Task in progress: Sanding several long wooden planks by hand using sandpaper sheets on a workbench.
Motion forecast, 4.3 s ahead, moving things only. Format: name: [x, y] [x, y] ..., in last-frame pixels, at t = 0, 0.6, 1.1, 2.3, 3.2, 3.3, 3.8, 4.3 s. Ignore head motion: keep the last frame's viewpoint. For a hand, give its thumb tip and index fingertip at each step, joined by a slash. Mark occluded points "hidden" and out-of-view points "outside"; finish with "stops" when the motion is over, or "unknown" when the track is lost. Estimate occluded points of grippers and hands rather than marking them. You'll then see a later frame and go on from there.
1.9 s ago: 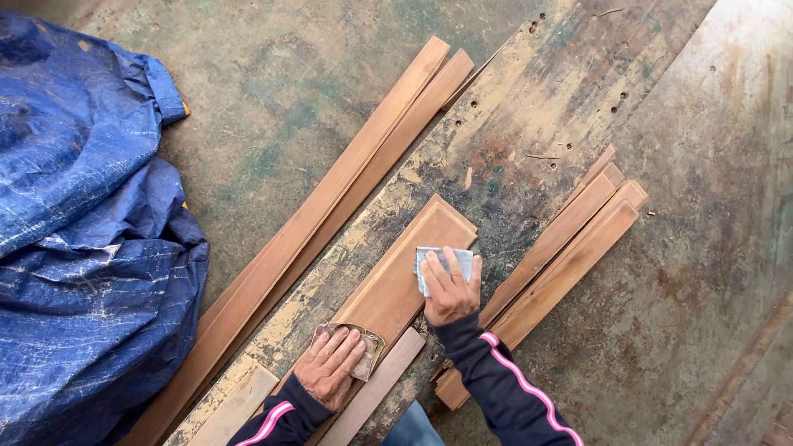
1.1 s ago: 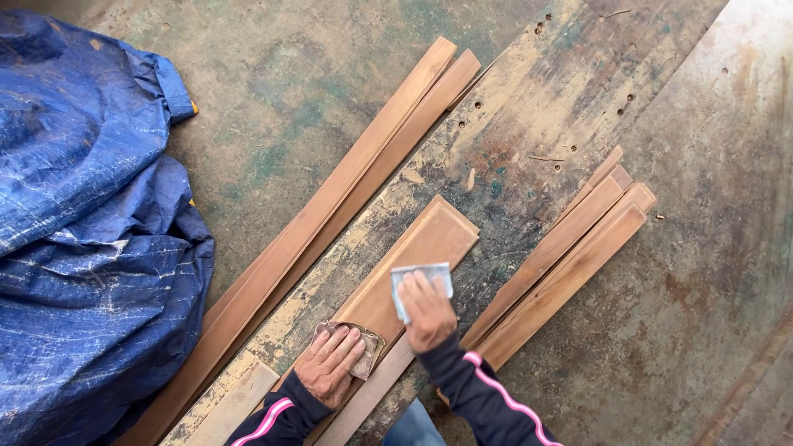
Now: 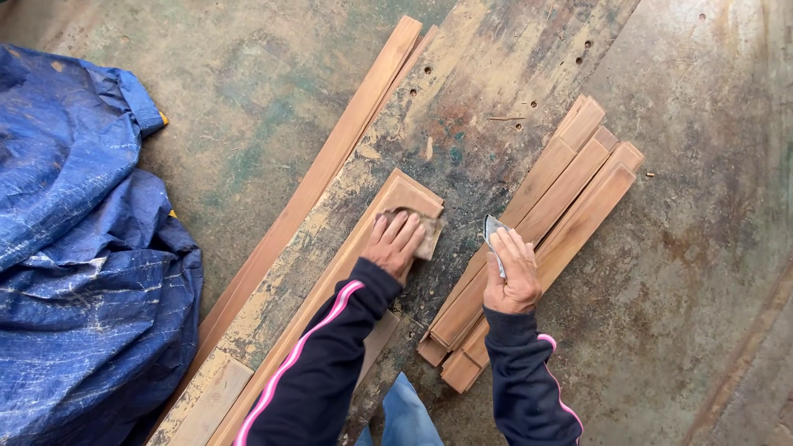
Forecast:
light blue folded sandpaper: [494, 240] [444, 215] [421, 255] [413, 210] [412, 207] [385, 261] [390, 271] [380, 293]
worn brown folded sandpaper: [415, 232] [319, 364] stops
left hand: [407, 258]/[418, 227] [312, 388]/[321, 357] stops
right hand: [487, 252]/[491, 236] [429, 232]/[423, 214] [410, 271]/[402, 252] [398, 223]/[393, 205] [398, 222]/[393, 204] [374, 277]/[366, 263] [383, 286]/[372, 267] [375, 309]/[364, 292]

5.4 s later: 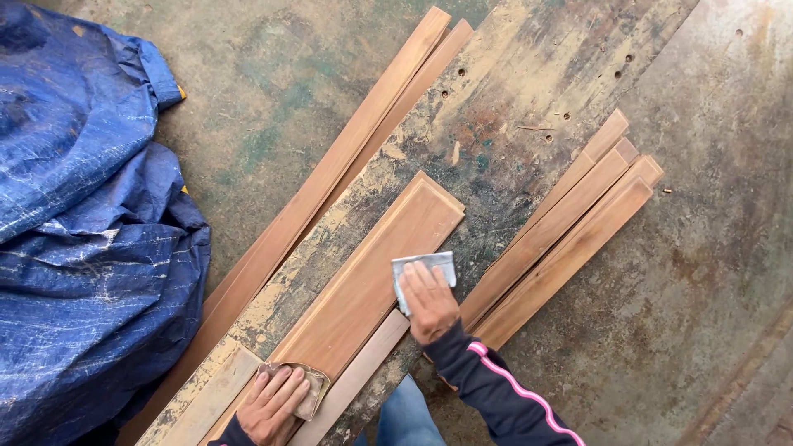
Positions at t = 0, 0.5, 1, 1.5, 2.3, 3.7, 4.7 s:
light blue folded sandpaper: [423, 276] [421, 291] [438, 267] [439, 264] [311, 421] [403, 305] [410, 232]
worn brown folded sandpaper: [300, 388] [302, 390] [303, 390] [303, 388] outside outside [277, 428]
left hand: [298, 407]/[306, 380] [296, 409]/[304, 380] [296, 412]/[305, 383] [298, 413]/[306, 382] outside outside outside/[280, 420]
right hand: [426, 285]/[414, 268] [413, 300]/[406, 282] [424, 274]/[422, 261] [428, 273]/[422, 261] [308, 443]/[291, 423] [380, 309]/[383, 297] [398, 241]/[391, 226]

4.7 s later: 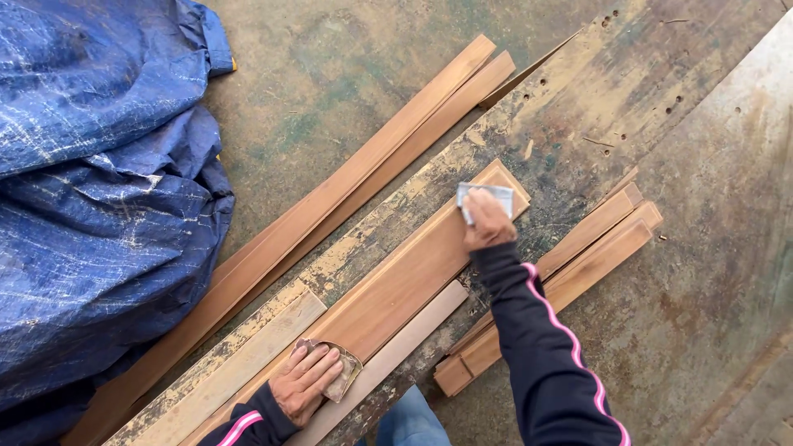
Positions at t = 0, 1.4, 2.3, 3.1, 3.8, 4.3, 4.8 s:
light blue folded sandpaper: [484, 203] [446, 277] [535, 200] [430, 299] [498, 215] [476, 237] [385, 309]
right hand: [471, 210]/[468, 195] [440, 293]/[429, 272] [518, 206]/[523, 195] [422, 297]/[419, 285] [488, 224]/[483, 209] [464, 244]/[461, 234] [389, 328]/[367, 313]

